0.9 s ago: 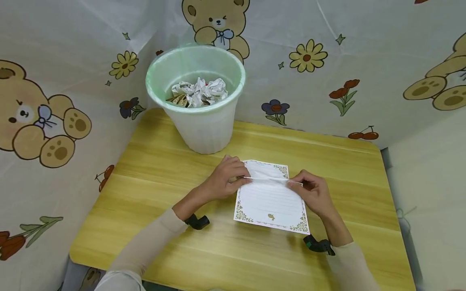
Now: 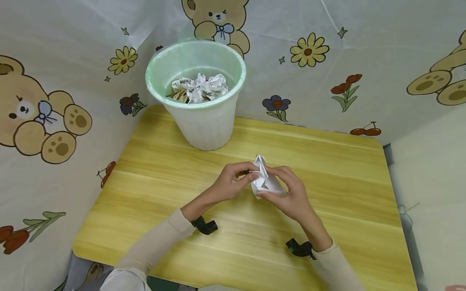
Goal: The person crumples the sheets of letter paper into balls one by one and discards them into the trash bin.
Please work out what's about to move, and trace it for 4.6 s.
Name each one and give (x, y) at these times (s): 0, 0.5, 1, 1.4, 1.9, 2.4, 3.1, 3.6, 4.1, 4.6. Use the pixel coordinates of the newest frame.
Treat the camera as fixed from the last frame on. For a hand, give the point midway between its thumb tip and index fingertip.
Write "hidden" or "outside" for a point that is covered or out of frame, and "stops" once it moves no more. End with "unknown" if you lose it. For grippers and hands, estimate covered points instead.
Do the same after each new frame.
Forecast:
left hand: (263, 176) (266, 176) (265, 172) (260, 169) (261, 172) (265, 177) (267, 185) (263, 174) (266, 178) (263, 180)
right hand: (265, 182) (269, 178) (272, 182) (269, 176) (273, 181) (273, 183) (273, 182) (276, 176) (268, 179) (270, 180)

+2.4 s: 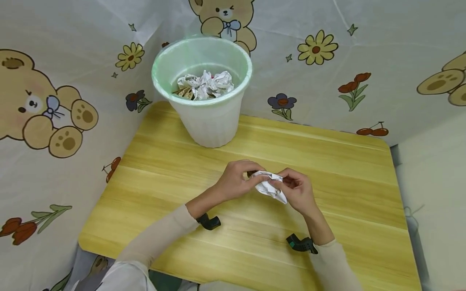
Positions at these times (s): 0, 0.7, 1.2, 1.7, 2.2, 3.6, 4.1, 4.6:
left hand: (270, 176) (272, 184) (268, 173) (271, 177) (268, 179) (263, 183) (267, 180) (264, 188)

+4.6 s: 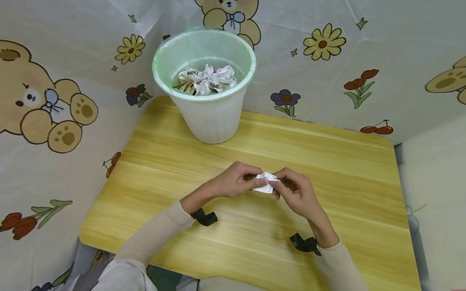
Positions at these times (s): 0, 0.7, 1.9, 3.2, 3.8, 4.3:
white letter paper with decorative border: (266, 182) (267, 187) (264, 185) (262, 184) (259, 184) (256, 188)
left hand: (266, 186) (268, 185) (259, 189) (264, 192) (263, 193) (260, 194)
right hand: (275, 184) (276, 187) (270, 193) (271, 188) (270, 189) (269, 176)

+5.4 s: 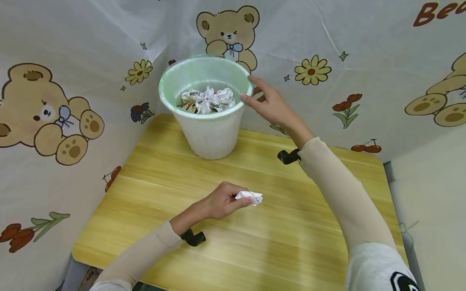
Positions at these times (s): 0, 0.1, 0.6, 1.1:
white letter paper with decorative border: (249, 197) (248, 194) (212, 95) hidden
left hand: (253, 203) (251, 198) (214, 104) unknown

